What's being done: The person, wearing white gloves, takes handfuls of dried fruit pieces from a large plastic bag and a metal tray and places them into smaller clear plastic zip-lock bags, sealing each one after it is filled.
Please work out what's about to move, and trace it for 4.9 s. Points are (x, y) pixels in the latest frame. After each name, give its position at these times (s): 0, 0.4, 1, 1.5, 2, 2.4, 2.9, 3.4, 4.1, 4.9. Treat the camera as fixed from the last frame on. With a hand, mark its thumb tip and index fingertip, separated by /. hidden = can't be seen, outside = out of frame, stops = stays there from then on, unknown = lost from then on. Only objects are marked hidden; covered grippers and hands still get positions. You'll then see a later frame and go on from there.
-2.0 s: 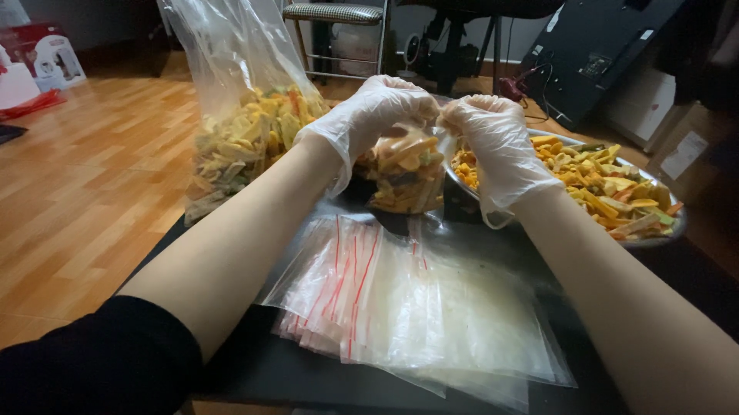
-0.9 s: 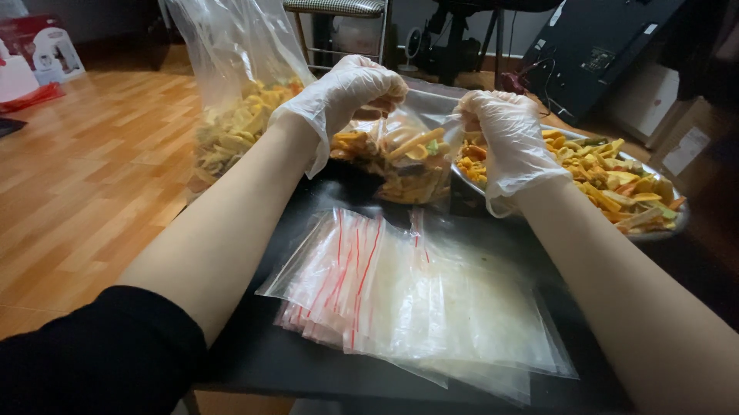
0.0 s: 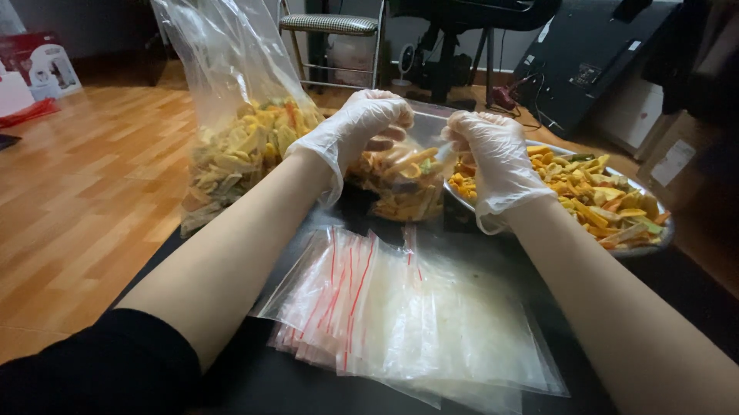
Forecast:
filled zip-lock bag of dried fruit: (411, 171) (411, 170) (411, 171) (411, 171) (400, 100) (374, 99) (389, 128) (387, 125) (384, 120) (384, 120)
clear zip-lock bag: hidden hidden hidden (480, 258) (480, 258) (480, 258) (480, 258) (480, 258) (474, 264) (452, 229)
clear zip-lock bag: hidden hidden hidden hidden hidden hidden hidden (470, 294) (463, 298) (447, 268)
left hand: (411, 120)/(411, 114) (414, 116)/(417, 111) (421, 116)/(423, 115) (428, 118)/(427, 116) (386, 86)/(392, 79) (360, 61)/(341, 44) (401, 108)/(391, 89) (428, 166)/(410, 162) (422, 229)/(425, 216) (398, 199)/(401, 201)
right hand: (448, 125)/(456, 126) (443, 123)/(449, 124) (441, 125)/(445, 125) (442, 125)/(444, 124) (442, 84)/(434, 101) (372, 92)/(379, 100) (405, 114)/(407, 102) (478, 117)/(474, 110) (460, 131)/(461, 118) (421, 190)/(422, 192)

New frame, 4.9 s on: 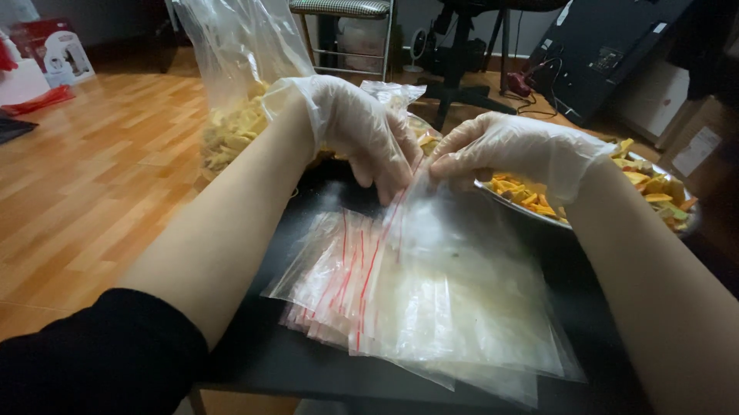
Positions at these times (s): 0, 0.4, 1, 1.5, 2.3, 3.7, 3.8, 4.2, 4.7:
clear zip-lock bag: (462, 213) (470, 193) (429, 145) (423, 145) (429, 147) (426, 153) (426, 154) (434, 151) (423, 141)
clear zip-lock bag: (456, 254) (459, 268) (472, 293) stops
left hand: (407, 183)/(410, 185) (409, 208)/(416, 208) (429, 108)/(423, 112) (413, 96)/(419, 100) (438, 107)/(437, 103) (451, 126)/(441, 118) (451, 125)/(440, 118) (420, 106)/(409, 95) (445, 81)/(454, 80)
right hand: (431, 173)/(431, 176) (447, 133)/(439, 138) (434, 93)/(433, 96) (431, 92)/(428, 106) (430, 94)/(433, 98) (435, 93)/(435, 107) (438, 99)/(437, 110) (452, 116)/(451, 122) outside/(452, 84)

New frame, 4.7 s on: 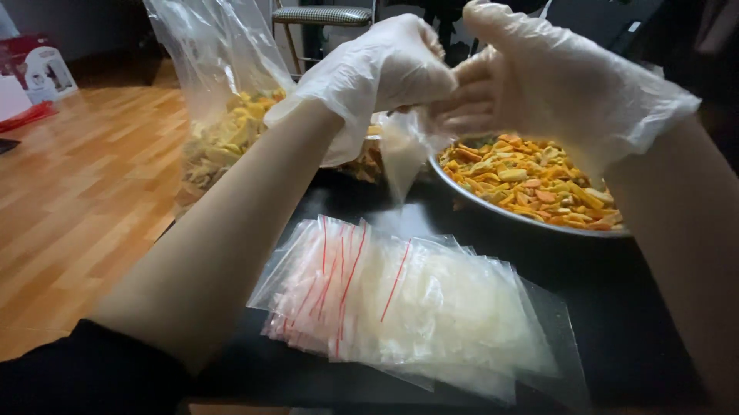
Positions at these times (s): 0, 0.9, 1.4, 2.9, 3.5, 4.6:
clear zip-lock bag: (406, 148) (391, 163) (388, 172) (399, 175) (406, 175) (407, 183)
left hand: (426, 88)/(434, 86) (453, 117)/(450, 116) (424, 187)/(439, 131) (444, 183)/(459, 105) (472, 155)/(447, 132) (461, 166)/(452, 132)
right hand: (475, 4)/(433, 90) (463, 59)/(395, 128) (479, 54)/(393, 120) (442, 126)/(437, 127) (454, 150)/(437, 132) (454, 166)/(464, 153)

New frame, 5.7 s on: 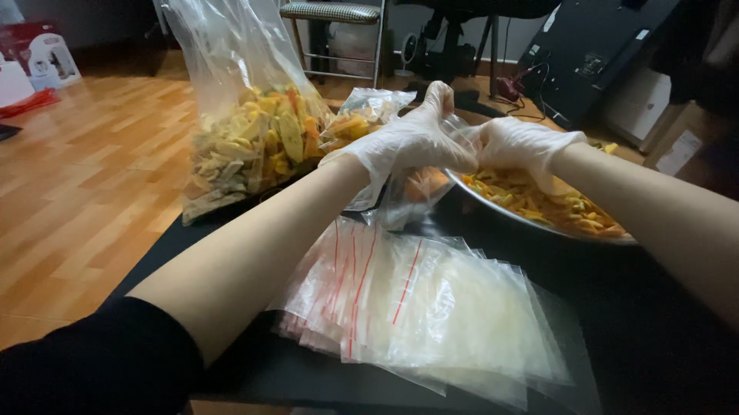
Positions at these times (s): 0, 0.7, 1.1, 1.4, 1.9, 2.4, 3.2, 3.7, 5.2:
clear zip-lock bag: (416, 187) (431, 154) (433, 152) (426, 148) (412, 161) (411, 165) stops
large orange dried fruit slice: (425, 183) (416, 195) (416, 199) (416, 188) (403, 208) stops
small yellow dried fruit piece: hidden hidden hidden hidden hidden (474, 126) (416, 182) stops
left hand: (469, 103)/(462, 112) (450, 126)/(430, 79) (431, 64)/(422, 92) (449, 105)/(436, 76) (430, 102)/(433, 106) (423, 98)/(433, 109) (435, 110)/(441, 110) (434, 111)/(444, 112) (427, 106)/(439, 111)
right hand: (469, 168)/(471, 155) (478, 123)/(473, 120) (454, 67)/(446, 75) (455, 97)/(454, 103) (490, 125)/(490, 129) (462, 131)/(471, 130) (465, 144)/(463, 145) (460, 170)/(453, 172) (443, 165)/(466, 164)

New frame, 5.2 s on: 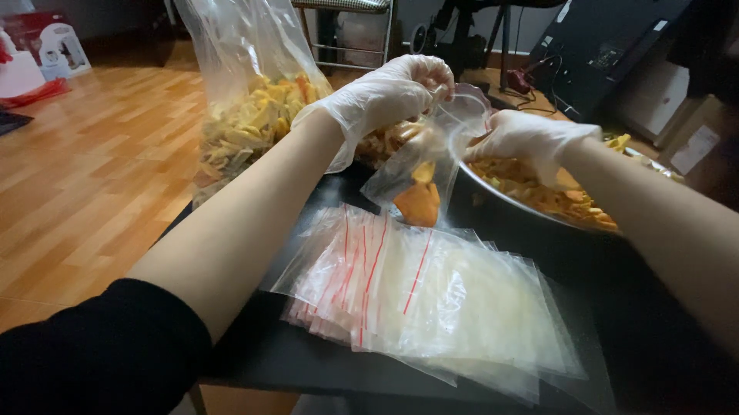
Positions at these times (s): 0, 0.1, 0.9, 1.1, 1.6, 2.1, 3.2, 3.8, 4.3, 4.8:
small yellow dried fruit piece: (424, 173) (424, 172) (416, 179) (411, 188) stops
right hand: (455, 156)/(479, 156) (454, 159)/(473, 153) (457, 128)/(462, 145) (489, 139)/(495, 140) (478, 161)/(484, 158) (532, 138)/(523, 138) (479, 137)/(482, 139) (473, 138)/(488, 134) (467, 136)/(464, 134) (482, 94)/(476, 97)

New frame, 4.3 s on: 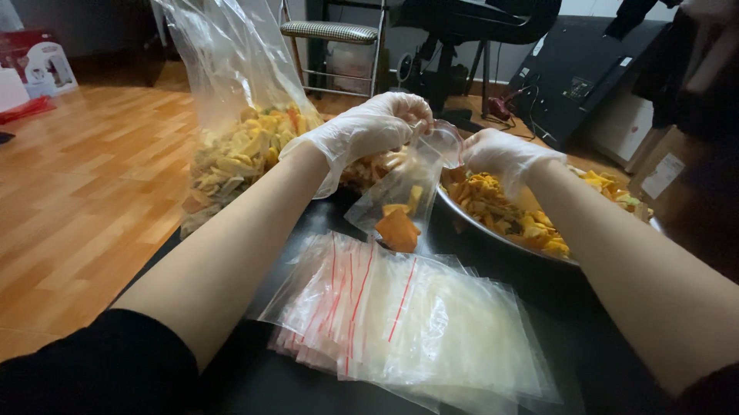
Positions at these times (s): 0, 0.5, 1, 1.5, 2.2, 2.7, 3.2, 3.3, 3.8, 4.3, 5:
clear zip-lock bag: (404, 189) (405, 191) (393, 189) (424, 178) (433, 174) (427, 173) (429, 174) (429, 173) (424, 177) (424, 171) (423, 170)
large orange dried fruit slice: (397, 232) (398, 233) (369, 222) (425, 218) (423, 214) (420, 212) (422, 214) (420, 215) (415, 216) stops
yellow-orange dried fruit chunk: hidden (455, 115) (427, 154) (425, 192) (424, 191) (421, 190) hidden hidden hidden hidden hidden
yellow dried fruit pieces: hidden hidden hidden hidden (488, 166) (466, 110) (429, 193) (429, 194) (427, 197) hidden hidden
yellow dried fruit pieces: hidden hidden hidden hidden hidden hidden hidden (486, 151) (473, 108) (426, 186) (422, 185)
left hand: (428, 129)/(438, 127) (428, 129)/(438, 127) (431, 130)/(442, 125) (418, 124)/(433, 121) (431, 112)/(443, 115) (422, 117)/(437, 121) (423, 118)/(435, 120) (419, 118)/(433, 120) (426, 120)/(438, 118) (426, 114)/(438, 116) (421, 116)/(429, 120)
right hand: (448, 163)/(445, 161) (460, 126)/(455, 128) (439, 141)/(432, 151) (469, 129)/(458, 127) (485, 174)/(492, 159) (462, 108)/(465, 124) (472, 165)/(490, 157) (480, 156)/(491, 154) (461, 114)/(470, 114) (459, 180)/(467, 169) (475, 138)/(480, 137)

